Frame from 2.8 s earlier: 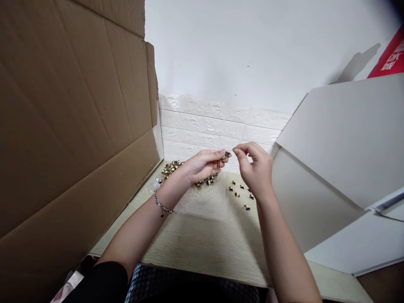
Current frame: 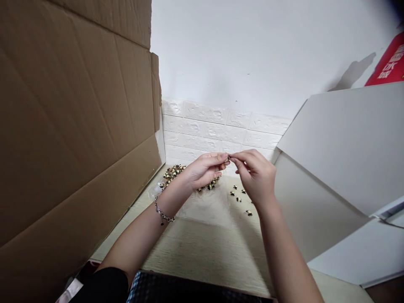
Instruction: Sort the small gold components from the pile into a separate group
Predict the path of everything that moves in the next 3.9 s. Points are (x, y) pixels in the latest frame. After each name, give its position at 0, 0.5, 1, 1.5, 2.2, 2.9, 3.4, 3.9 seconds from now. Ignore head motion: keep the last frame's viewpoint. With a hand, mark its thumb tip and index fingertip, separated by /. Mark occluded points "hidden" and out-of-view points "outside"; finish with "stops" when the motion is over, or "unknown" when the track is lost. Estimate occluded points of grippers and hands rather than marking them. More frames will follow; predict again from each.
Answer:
small gold metal component: (228, 157) (227, 159) (224, 157) (225, 157) (224, 154) (227, 155) (221, 152) (226, 155)
left hand: (228, 156)/(229, 160) (228, 157)/(229, 161) (227, 161)/(228, 156) (226, 159)/(224, 155) (230, 159)/(228, 152) (226, 152)/(229, 157) (219, 148)/(222, 153) (223, 151)/(226, 158)
right hand: (236, 159)/(227, 158) (235, 160)/(227, 160) (234, 159)/(231, 150) (232, 159)/(230, 159) (236, 157)/(232, 160) (234, 159)/(229, 159) (236, 157)/(232, 156) (234, 159)/(228, 159)

